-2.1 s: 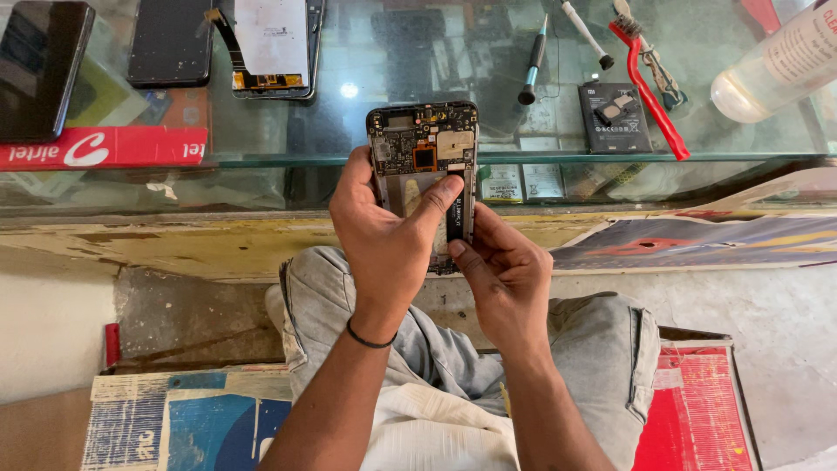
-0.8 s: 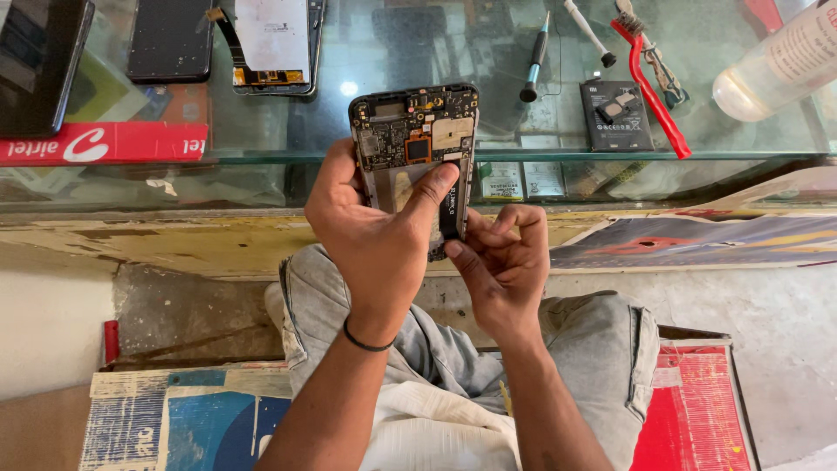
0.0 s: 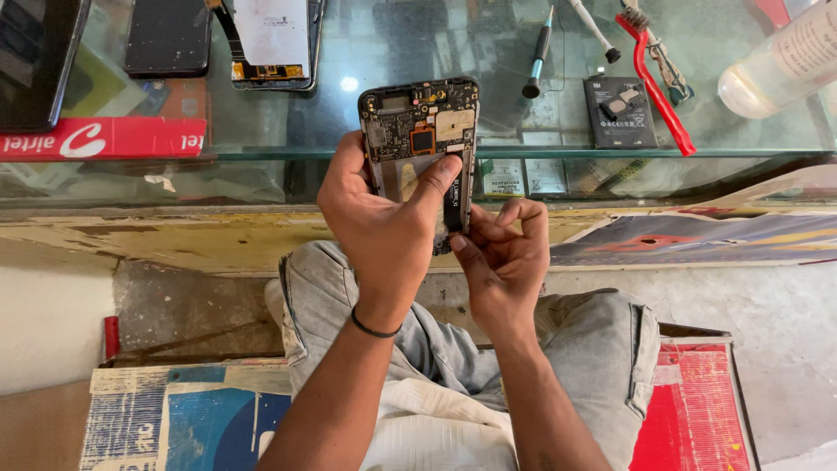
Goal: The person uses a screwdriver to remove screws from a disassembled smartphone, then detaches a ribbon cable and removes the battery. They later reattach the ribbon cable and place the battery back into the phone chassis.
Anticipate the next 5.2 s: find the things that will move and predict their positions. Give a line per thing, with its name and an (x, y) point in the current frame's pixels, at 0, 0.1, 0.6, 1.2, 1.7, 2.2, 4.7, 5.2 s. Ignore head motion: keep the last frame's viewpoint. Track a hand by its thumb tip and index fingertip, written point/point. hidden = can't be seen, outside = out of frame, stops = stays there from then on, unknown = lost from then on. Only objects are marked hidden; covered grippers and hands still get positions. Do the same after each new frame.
open smartphone chassis with circuit board: (421, 160) (422, 157) (414, 141) (430, 130) (446, 118) (445, 87) (433, 81) (433, 81)
left hand: (451, 154)/(414, 140) (452, 150)/(415, 138) (442, 130)/(414, 116) (451, 117)/(374, 47) (428, 122)/(416, 85) (424, 105)/(419, 87) unknown
right hand: (456, 237)/(497, 219) (456, 233)/(498, 215) (460, 229)/(495, 210) (453, 225)/(485, 161) (480, 193)/(503, 148) (478, 159)/(496, 130) (465, 255)/(466, 246) (453, 160)/(483, 138)

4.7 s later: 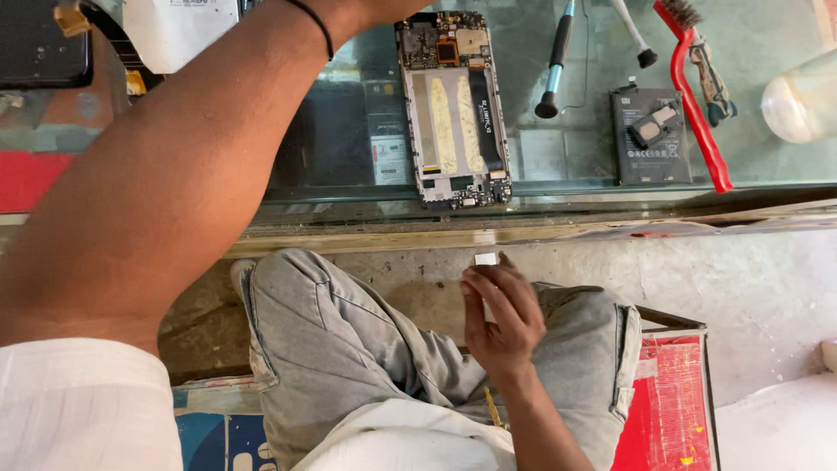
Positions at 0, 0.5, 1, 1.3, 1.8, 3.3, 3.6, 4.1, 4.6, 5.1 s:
small black speaker module: (654, 124) (654, 124) (654, 124) (654, 124) (654, 124) (628, 138) (517, 134) (540, 140) (525, 185) (471, 171)
right hand: (465, 280)/(468, 273) (465, 198)/(507, 177) (464, 191)/(502, 171) (467, 190)/(503, 167) (473, 192)/(511, 165) (688, 144)/(628, 116) (569, 142)/(538, 109) (560, 163)/(589, 142) (531, 200)/(541, 214) (535, 216)/(536, 218)

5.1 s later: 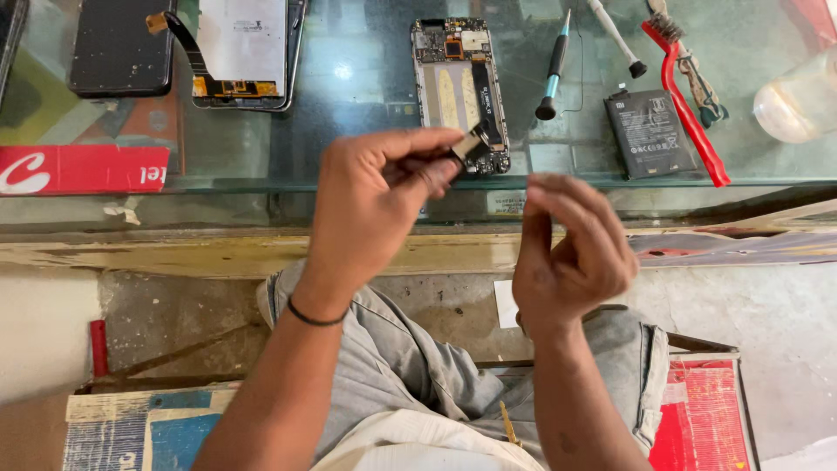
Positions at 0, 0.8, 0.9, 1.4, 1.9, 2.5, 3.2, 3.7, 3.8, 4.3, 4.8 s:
small black speaker module: (468, 145) (456, 154) (456, 154) (454, 154) (449, 151) (448, 151) (438, 130) (436, 128) (441, 136) (456, 150) (453, 154)
left hand: (453, 158)/(460, 128) (446, 146)/(444, 134) (446, 146)/(443, 136) (447, 178)/(443, 142) (434, 164)/(436, 147) (436, 161)/(441, 148) (436, 121)/(431, 106) (429, 126)/(431, 108) (430, 135)/(432, 121) (430, 164)/(431, 153) (444, 165)/(451, 150)
right hand: (532, 195)/(531, 193) (484, 181)/(501, 139) (482, 182)/(499, 139) (485, 182)/(492, 141) (484, 180)/(493, 137) (485, 182)/(494, 149) (486, 180)/(494, 147) (488, 179)/(497, 146) (489, 179)/(498, 146) (490, 179)/(497, 147) (486, 179)/(508, 131)

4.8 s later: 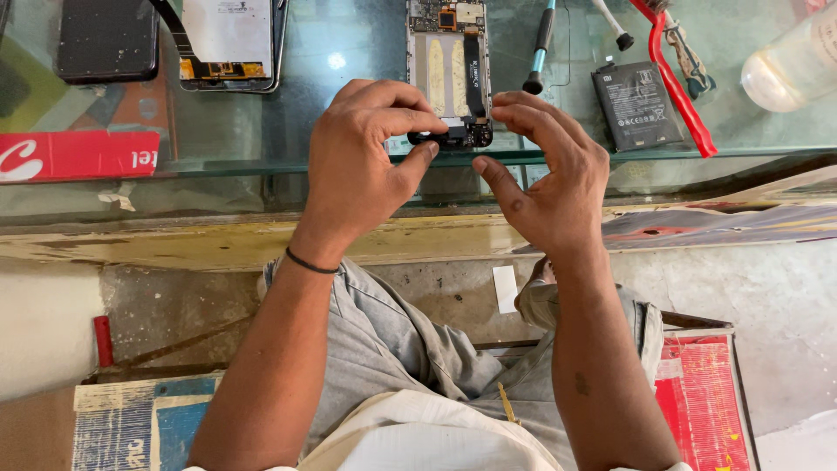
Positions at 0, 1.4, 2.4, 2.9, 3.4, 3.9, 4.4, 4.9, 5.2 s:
left hand: (433, 145)/(440, 129) (422, 135)/(423, 118) (423, 153)/(423, 132) (422, 156)/(423, 127) (443, 151)/(418, 86) (455, 146)/(434, 91) (448, 153)/(423, 93) (440, 155)/(418, 90) (428, 154)/(414, 101)
right hand: (476, 159)/(496, 109) (478, 159)/(467, 117) (474, 161)/(457, 132) (470, 156)/(490, 90) (483, 140)/(505, 80) (486, 139)/(519, 80) (488, 142)/(513, 81) (479, 140)/(492, 90) (472, 139)/(486, 95)

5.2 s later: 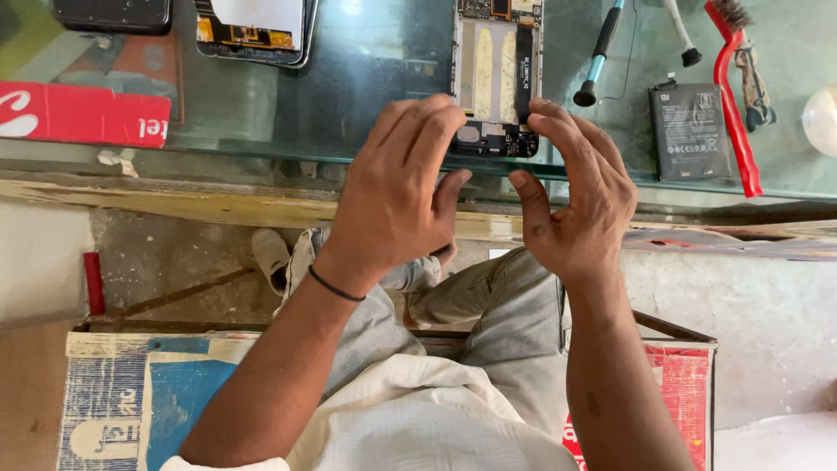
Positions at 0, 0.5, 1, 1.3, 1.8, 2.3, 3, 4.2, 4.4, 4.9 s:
black and teal screwdriver: (603, 46) (603, 46) (603, 46) (603, 46) (603, 46) (603, 46) (660, 81) (568, 189) (561, 188) (561, 187)
left hand: (460, 170)/(458, 115) (457, 173)/(444, 145) (465, 174)/(472, 127) (467, 174)/(469, 128) (470, 191)/(470, 139) (472, 194)/(468, 140) (470, 192)/(467, 137) (463, 181)/(467, 128) (466, 182)/(467, 129) (468, 186)/(472, 135)
right hand: (511, 161)/(537, 118) (510, 158)/(530, 126) (509, 160)/(527, 131) (508, 167)/(538, 124) (737, 115)/(743, 97) (590, 64)/(631, 47) (676, 82)/(675, 75) (595, 213)/(592, 195) (589, 212)/(586, 194) (589, 201)/(586, 185)

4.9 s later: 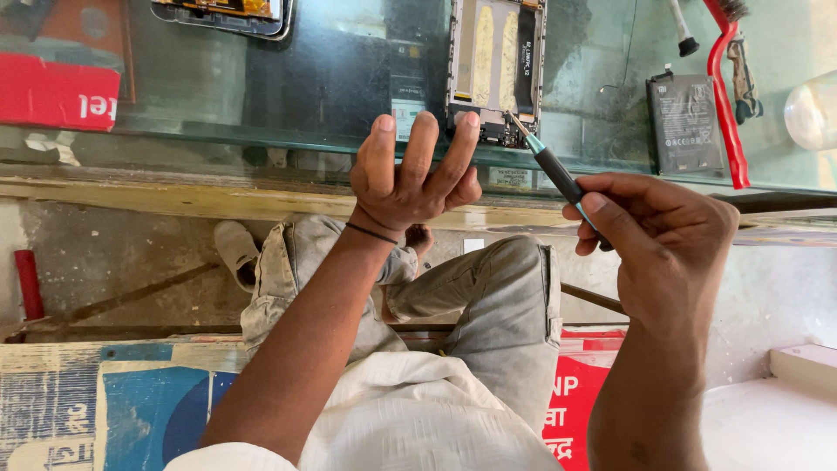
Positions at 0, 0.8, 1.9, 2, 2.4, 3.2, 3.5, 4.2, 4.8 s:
right hand: (594, 193)/(591, 176) (592, 198)/(596, 176) (584, 198)/(598, 174) (583, 199)/(600, 177) (586, 191)/(610, 183) (590, 191)/(610, 187) (594, 193)/(609, 195) stops

